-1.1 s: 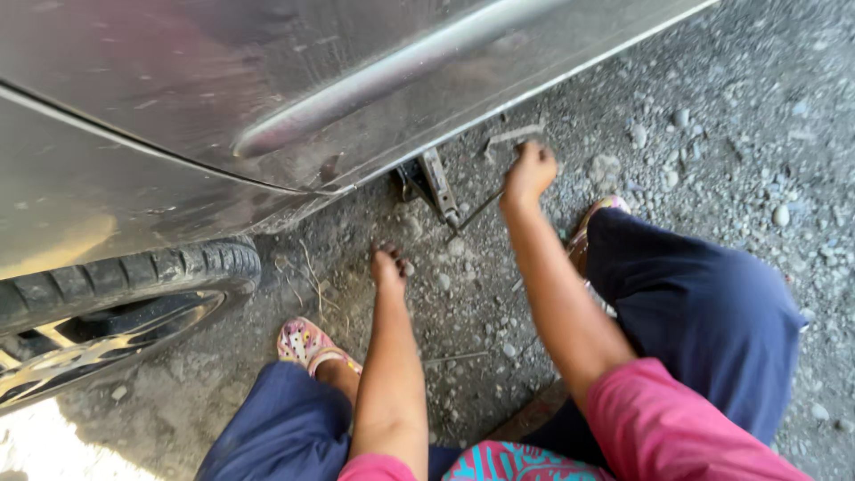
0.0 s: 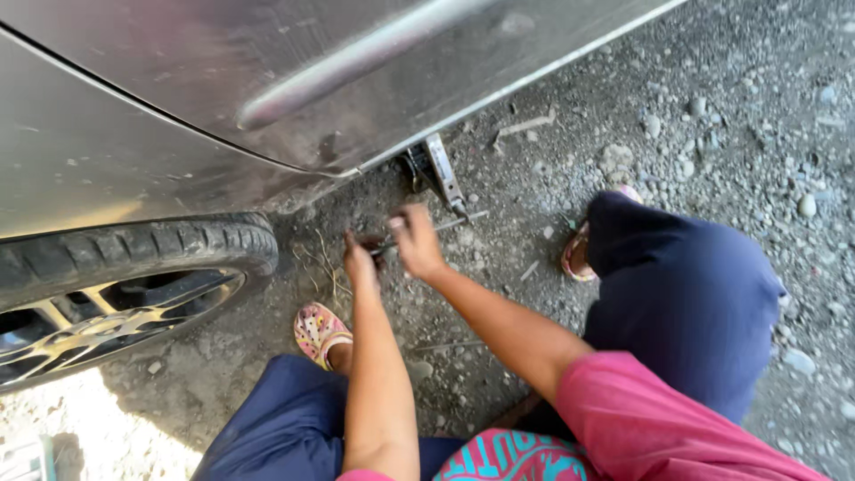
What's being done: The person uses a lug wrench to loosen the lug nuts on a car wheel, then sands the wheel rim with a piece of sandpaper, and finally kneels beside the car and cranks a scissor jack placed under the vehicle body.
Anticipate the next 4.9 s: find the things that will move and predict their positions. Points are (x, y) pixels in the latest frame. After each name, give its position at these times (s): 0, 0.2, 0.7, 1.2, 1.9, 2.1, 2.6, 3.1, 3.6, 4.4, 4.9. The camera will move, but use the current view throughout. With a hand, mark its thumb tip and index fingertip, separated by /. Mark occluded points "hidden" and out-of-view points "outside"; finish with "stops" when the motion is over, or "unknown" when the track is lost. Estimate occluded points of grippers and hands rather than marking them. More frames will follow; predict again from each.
thin metal jack crank rod: (427, 231) (437, 227) (482, 215) (483, 219) (437, 236) (437, 238) (448, 228) (478, 218) (509, 202) (418, 231) (422, 239)
left hand: (344, 215)/(381, 225) (369, 200)/(402, 224) (411, 200)/(441, 216) (404, 203)/(430, 214) (363, 244)/(385, 234) (359, 253)/(380, 236) (401, 226)/(412, 220) (404, 199)/(428, 198) (431, 190)/(446, 202) (352, 221)/(377, 209) (348, 232)/(371, 230)
right hand: (388, 211)/(391, 201) (494, 168)/(507, 169) (547, 174)/(525, 185) (556, 154)/(548, 169) (378, 248)/(394, 253) (361, 291)/(375, 257) (441, 175)/(451, 176) (559, 165)/(540, 164) (581, 139)/(572, 169) (376, 236)/(391, 233) (354, 272)/(355, 256)

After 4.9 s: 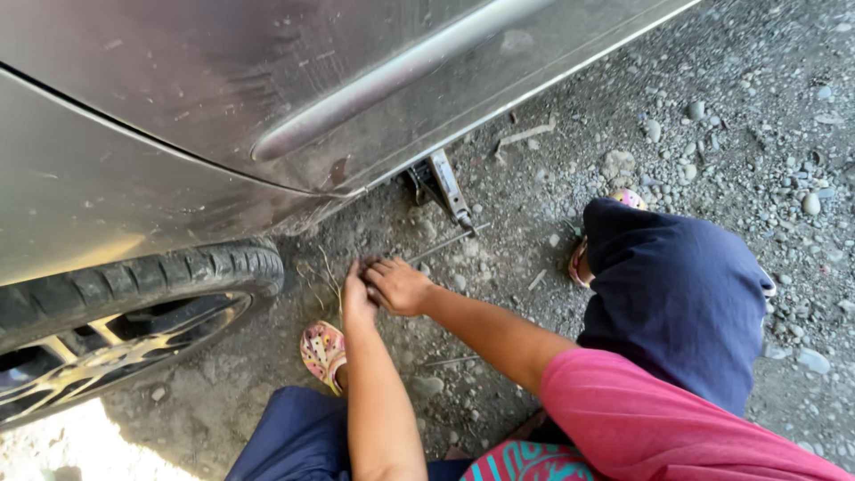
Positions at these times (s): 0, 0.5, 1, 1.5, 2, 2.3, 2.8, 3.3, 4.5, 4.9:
thin metal jack crank rod: (427, 253) (461, 238) (487, 224) (498, 221) (487, 216) (452, 227) (429, 249) (428, 253) (498, 203) (426, 247)
left hand: (352, 247)/(375, 245) (398, 222)/(399, 240) (403, 208)/(431, 210) (418, 195)/(441, 198) (399, 231)/(426, 234) (370, 236)/(400, 233) (348, 229)/(375, 226) (378, 249)/(398, 256) (383, 235)/(410, 230) (356, 257)/(384, 248)
right hand: (360, 288)/(360, 272) (520, 187)/(525, 183) (549, 163)/(524, 167) (560, 164)/(550, 182) (519, 152)/(511, 160) (431, 201)/(447, 219) (377, 271)/(387, 262) (406, 274)/(388, 254) (543, 124)/(539, 145) (375, 252)/(392, 250)

